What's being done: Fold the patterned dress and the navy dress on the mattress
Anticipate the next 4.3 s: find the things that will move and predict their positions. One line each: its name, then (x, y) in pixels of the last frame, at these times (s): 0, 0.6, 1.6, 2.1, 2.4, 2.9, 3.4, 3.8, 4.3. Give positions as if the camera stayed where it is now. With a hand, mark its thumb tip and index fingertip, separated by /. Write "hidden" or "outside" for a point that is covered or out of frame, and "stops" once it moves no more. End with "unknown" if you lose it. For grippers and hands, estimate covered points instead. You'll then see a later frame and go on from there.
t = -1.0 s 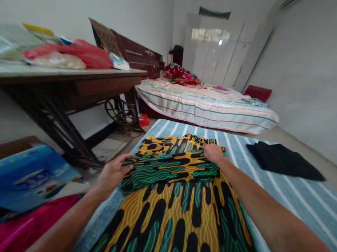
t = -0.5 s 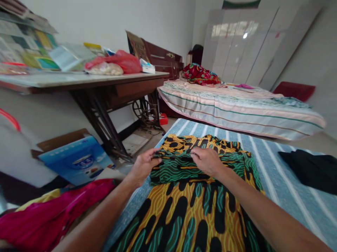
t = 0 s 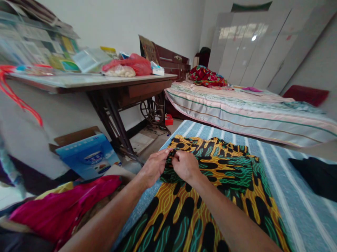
left hand: (171, 153)/(174, 150) (175, 158)/(177, 153) unknown
right hand: (174, 158)/(174, 162) (177, 161)/(178, 167) (168, 170)/(167, 176) (222, 152)/(219, 155) (224, 157)/(221, 159) (224, 153)/(222, 155) (189, 156)/(188, 155) (174, 155)/(174, 158) (177, 145)/(176, 149)

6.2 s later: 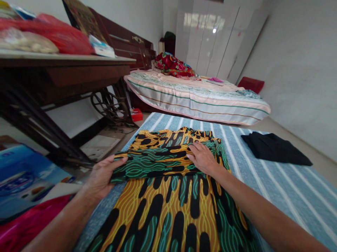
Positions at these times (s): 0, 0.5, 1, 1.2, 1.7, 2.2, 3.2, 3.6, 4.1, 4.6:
yellow, green and black patterned dress: (171, 185) (170, 185) (169, 184) (170, 186) (171, 191) (193, 221) (179, 191) (180, 189) (182, 190) (184, 191)
right hand: (188, 155)/(188, 150) (191, 176)/(191, 179) (188, 173)/(187, 175) (188, 162)/(187, 162) (182, 167)/(186, 145) unknown

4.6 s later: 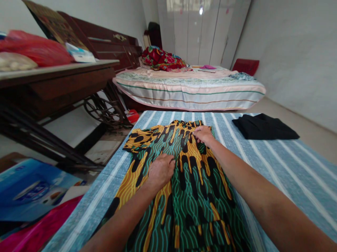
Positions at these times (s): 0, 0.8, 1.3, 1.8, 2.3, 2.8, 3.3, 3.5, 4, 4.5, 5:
yellow, green and black patterned dress: (178, 178) (177, 178) (178, 179) (179, 182) (178, 190) (177, 200) (177, 202) (177, 202) (179, 206) (178, 203) (177, 208)
left hand: (173, 161)/(174, 162) (171, 161)/(168, 169) (170, 160)/(167, 169) (173, 162)/(168, 169) (171, 162)/(168, 169) (170, 168)/(171, 166) (170, 169)/(171, 168) (170, 168)/(171, 168) (184, 182)/(183, 170) (188, 193)/(182, 170) (190, 200)/(182, 173)
right hand: (193, 134)/(193, 133) (198, 135)/(196, 131) (199, 134)/(196, 131) (200, 160)/(206, 166) (207, 179)/(212, 186) outside/(202, 250) (198, 238)/(196, 244) (195, 243)/(196, 251) (212, 217)/(203, 204) (199, 207)/(198, 177) (196, 207)/(200, 176)

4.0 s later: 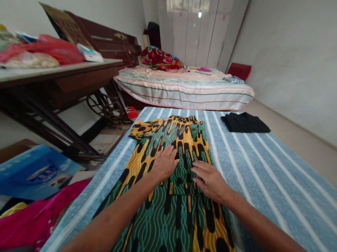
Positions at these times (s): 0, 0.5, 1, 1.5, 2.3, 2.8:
yellow, green and black patterned dress: (173, 175) (172, 174) (171, 177) (170, 176) (166, 177) (161, 180)
left hand: (177, 160)/(176, 152) (179, 168)/(175, 153) (180, 171)/(176, 154) (181, 181)/(176, 163) (185, 200)/(179, 176) (187, 211)/(181, 183)
right hand: (195, 179)/(190, 172) (186, 173)/(188, 156) (185, 174)/(189, 156) (183, 187)/(187, 165) (184, 210)/(185, 182) (188, 221)/(188, 190)

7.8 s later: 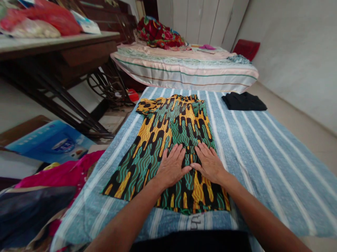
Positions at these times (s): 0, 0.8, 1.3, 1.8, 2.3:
left hand: (190, 167)/(186, 151) (199, 180)/(201, 168) (198, 180)/(200, 166) (199, 188)/(200, 166) (199, 190)/(200, 166)
right hand: (191, 164)/(195, 148) (201, 205)/(195, 199) (202, 202)/(196, 200) (202, 206)/(194, 202) (208, 210)/(202, 197)

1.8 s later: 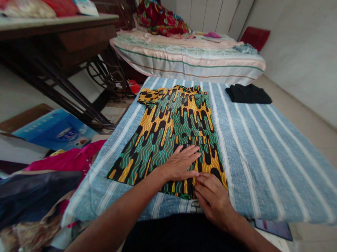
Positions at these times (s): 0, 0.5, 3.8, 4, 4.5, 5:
yellow, green and black patterned dress: (173, 133) (173, 133) (186, 139) (184, 132) (187, 134) (187, 135)
right hand: (201, 192)/(193, 188) (207, 196)/(201, 184) (189, 89)/(184, 90) (190, 84)/(185, 85) (194, 95)/(189, 95) (195, 104)/(193, 98)

